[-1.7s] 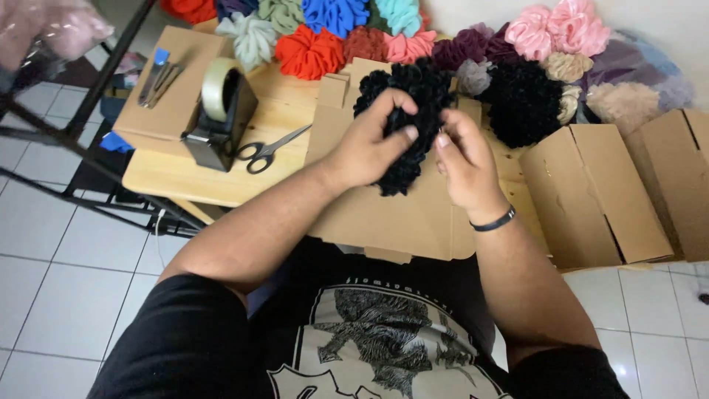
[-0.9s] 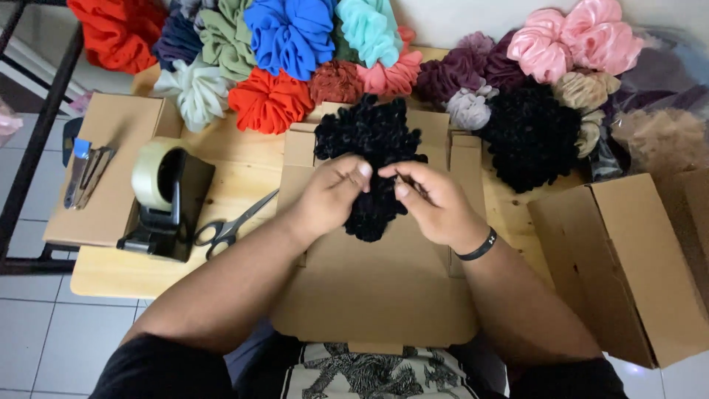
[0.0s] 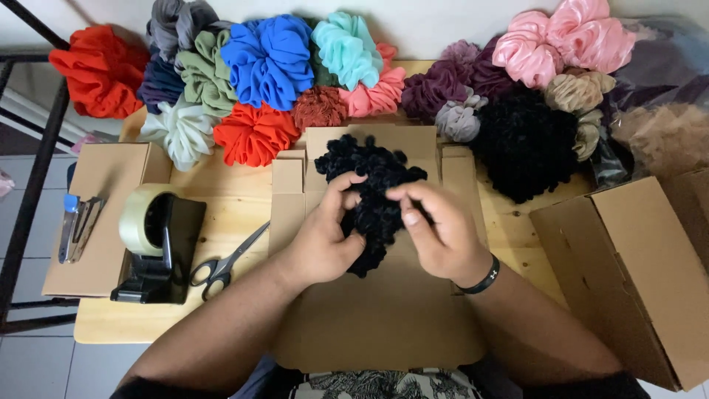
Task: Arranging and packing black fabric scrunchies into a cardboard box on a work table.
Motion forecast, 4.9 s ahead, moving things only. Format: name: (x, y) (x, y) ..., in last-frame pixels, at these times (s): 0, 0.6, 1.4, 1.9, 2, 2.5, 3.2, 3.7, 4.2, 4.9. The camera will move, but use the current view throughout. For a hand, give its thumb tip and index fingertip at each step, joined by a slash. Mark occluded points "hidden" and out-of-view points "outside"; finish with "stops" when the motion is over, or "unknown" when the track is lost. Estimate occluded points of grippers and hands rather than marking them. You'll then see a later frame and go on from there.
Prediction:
black ruffled scrunchie: (370, 193) (365, 199) (364, 187) (359, 175) (363, 177) (364, 182) (360, 185) (360, 189) (358, 186) (351, 190)
small dark thread snips: (421, 209) (431, 209) (428, 216) (427, 221) (424, 221) (410, 224) (405, 230) (421, 213) (426, 197) (421, 227)
left hand: (360, 233)/(365, 181) (365, 220)/(369, 219) (375, 229)/(364, 228) (368, 230)/(388, 187) (368, 231)/(383, 204) (383, 235)/(363, 178) (377, 229)/(363, 209) (365, 238)/(373, 216) (382, 233)/(368, 221) (377, 223)/(369, 236)
right hand: (408, 205)/(389, 192) (418, 207)/(398, 184) (394, 216)/(381, 223) (412, 221)/(393, 202) (399, 214)/(381, 213) (391, 221)/(382, 206) (391, 228)/(374, 218) (407, 203)/(388, 195) (419, 192)/(399, 171) (409, 226)/(385, 211)

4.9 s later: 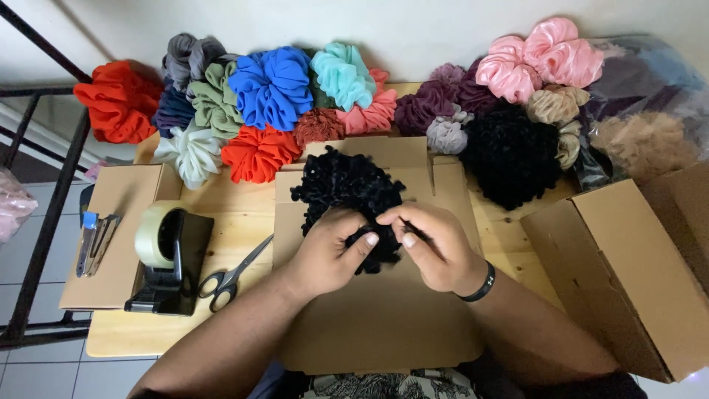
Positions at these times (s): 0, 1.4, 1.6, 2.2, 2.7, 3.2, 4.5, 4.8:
black ruffled scrunchie: (350, 199) (358, 203) (349, 201) (367, 209) (368, 206) (356, 202) stops
small dark thread snips: (414, 231) (406, 226) (418, 218) (413, 222) (409, 226) (386, 246) (415, 229) (414, 227)
left hand: (376, 231)/(368, 243) (375, 239)/(378, 204) (366, 221)/(364, 215) (368, 246)/(377, 227) (377, 253)/(369, 207) (350, 216)/(356, 228) (366, 240)/(365, 214) (365, 247)/(381, 227)
right hand: (404, 229)/(381, 217) (393, 228)/(383, 213) (414, 218)/(390, 206) (408, 217)/(387, 223) (392, 221)/(390, 211) (384, 244)/(365, 240) (400, 225)/(385, 213) (406, 219)/(388, 210)

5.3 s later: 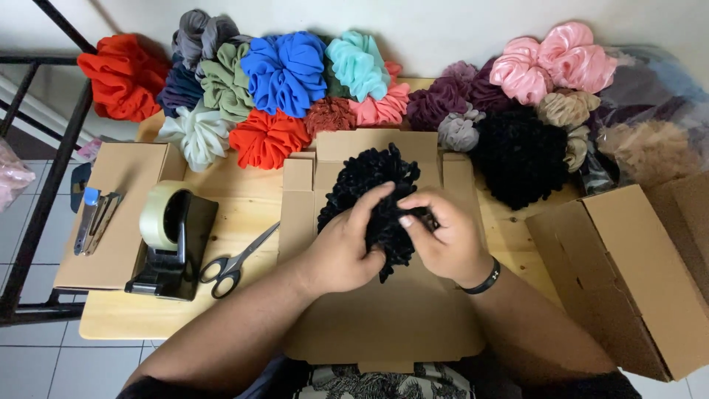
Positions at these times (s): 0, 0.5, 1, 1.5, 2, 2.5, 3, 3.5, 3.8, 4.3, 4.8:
black ruffled scrunchie: (371, 202) (373, 203) (369, 205) (382, 228) (375, 220) (370, 220) (376, 220) (376, 220) (376, 220) (376, 220) (385, 214)
small dark thread snips: (424, 217) (424, 224) (423, 232) (441, 213) (446, 220) (449, 226) (452, 230) (451, 232) (450, 234) (452, 235) (415, 200)
left hand: (374, 246)/(391, 185) (380, 241)/(390, 232) (393, 235)/(396, 206) (360, 222)/(377, 185) (317, 186)/(324, 163) outside outside outside outside outside (399, 237)/(362, 178)
right hand: (405, 212)/(401, 199) (423, 218)/(397, 217) (406, 236)/(395, 224) (421, 220)/(422, 169) (403, 205)/(402, 169) (394, 202)/(393, 180) (435, 237)/(446, 199) (439, 237)/(444, 211) (438, 239)/(443, 212) (439, 238)/(442, 212) (393, 206)/(397, 191)

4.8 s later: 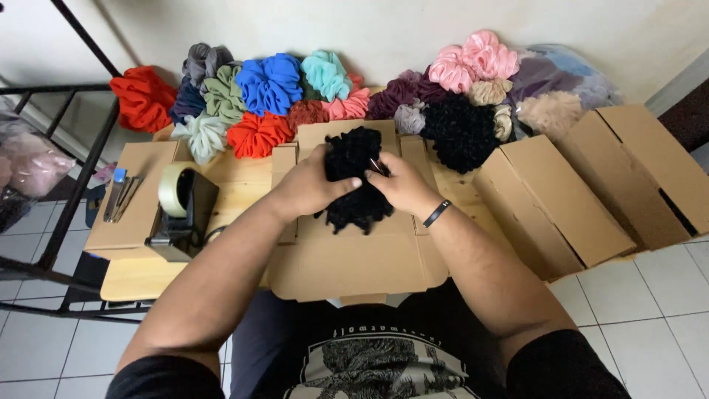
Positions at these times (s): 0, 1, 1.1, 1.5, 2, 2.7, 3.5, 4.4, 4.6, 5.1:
black ruffled scrunchie: (356, 180) (347, 161) (352, 159) (355, 158) (336, 157) (342, 159) (343, 152) (347, 160) stops
small dark thread snips: (379, 167) hidden hidden hidden hidden (379, 144) (375, 160) (391, 151) stops
left hand: (362, 182)/(333, 148) (337, 160)/(331, 143) (333, 165)/(335, 141) (346, 169)/(347, 160) (319, 148)/(329, 146) (351, 186)/(345, 149) (362, 180)/(361, 141) (366, 183)/(358, 181) (359, 183)/(364, 152) (356, 183)/(354, 176)
right hand: (361, 172)/(365, 163) (358, 176)/(351, 154) (352, 176)/(351, 157) (378, 142)/(373, 142) (361, 175)/(351, 160) (376, 142)/(357, 138) (367, 156)/(352, 148) (379, 147)/(378, 151) (383, 148)/(372, 145) (380, 148)/(368, 137)

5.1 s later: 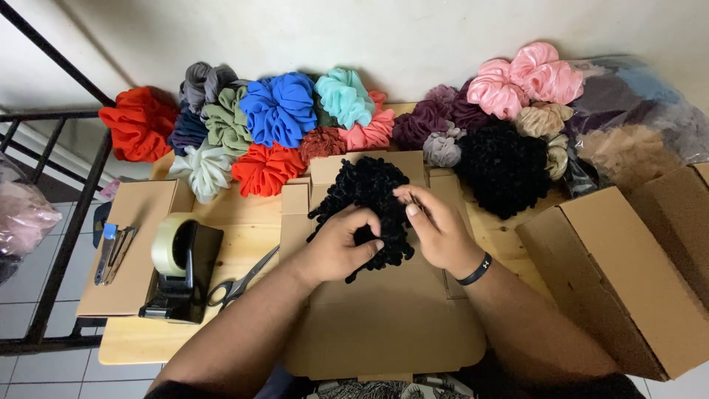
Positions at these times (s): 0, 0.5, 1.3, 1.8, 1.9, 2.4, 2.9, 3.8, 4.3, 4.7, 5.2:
small dark thread snips: (419, 206) (421, 206) (424, 206) (428, 212) (407, 222) (410, 218) (399, 229) (422, 207) (406, 229) (406, 225) (406, 220)
left hand: (380, 242)/(377, 234) (372, 232)/(382, 194) (383, 246)/(379, 217) (380, 234)/(383, 202) (381, 235)/(382, 200) (369, 245)/(387, 195) (372, 218)/(359, 219) (379, 243)/(385, 236) (374, 238)/(387, 206) (369, 236)/(382, 201) (371, 235)/(382, 199)
right hand: (410, 204)/(396, 189) (398, 224)/(384, 230) (404, 204)/(403, 198) (423, 212)/(403, 196) (400, 220)/(384, 207) (395, 220)/(389, 207) (386, 236)/(386, 216) (405, 202)/(407, 198) (392, 230)/(383, 218) (400, 219)/(387, 221) (394, 222)/(392, 218)

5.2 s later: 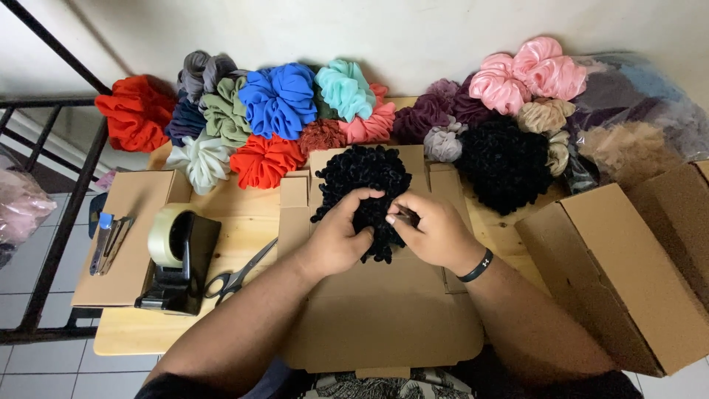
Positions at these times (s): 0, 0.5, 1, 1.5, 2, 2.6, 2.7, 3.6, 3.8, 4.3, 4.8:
left hand: (370, 228)/(382, 192) (375, 229)/(383, 203) (377, 233)/(386, 210) (370, 218)/(364, 211) (392, 232)/(377, 238) (386, 235)/(390, 208) (389, 235)/(393, 208) (379, 230)/(380, 205) (379, 233)/(378, 224) (380, 231)/(384, 218) (383, 234)/(384, 221)
right hand: (394, 216)/(392, 211) (394, 213)/(391, 205) (396, 206)/(395, 204) (388, 232)/(384, 203) (399, 207)/(399, 204) (403, 203)/(400, 191) (401, 212)/(398, 202) (391, 222)/(393, 208) (393, 218)/(396, 209) (394, 215)/(396, 207) (392, 221)/(389, 208)

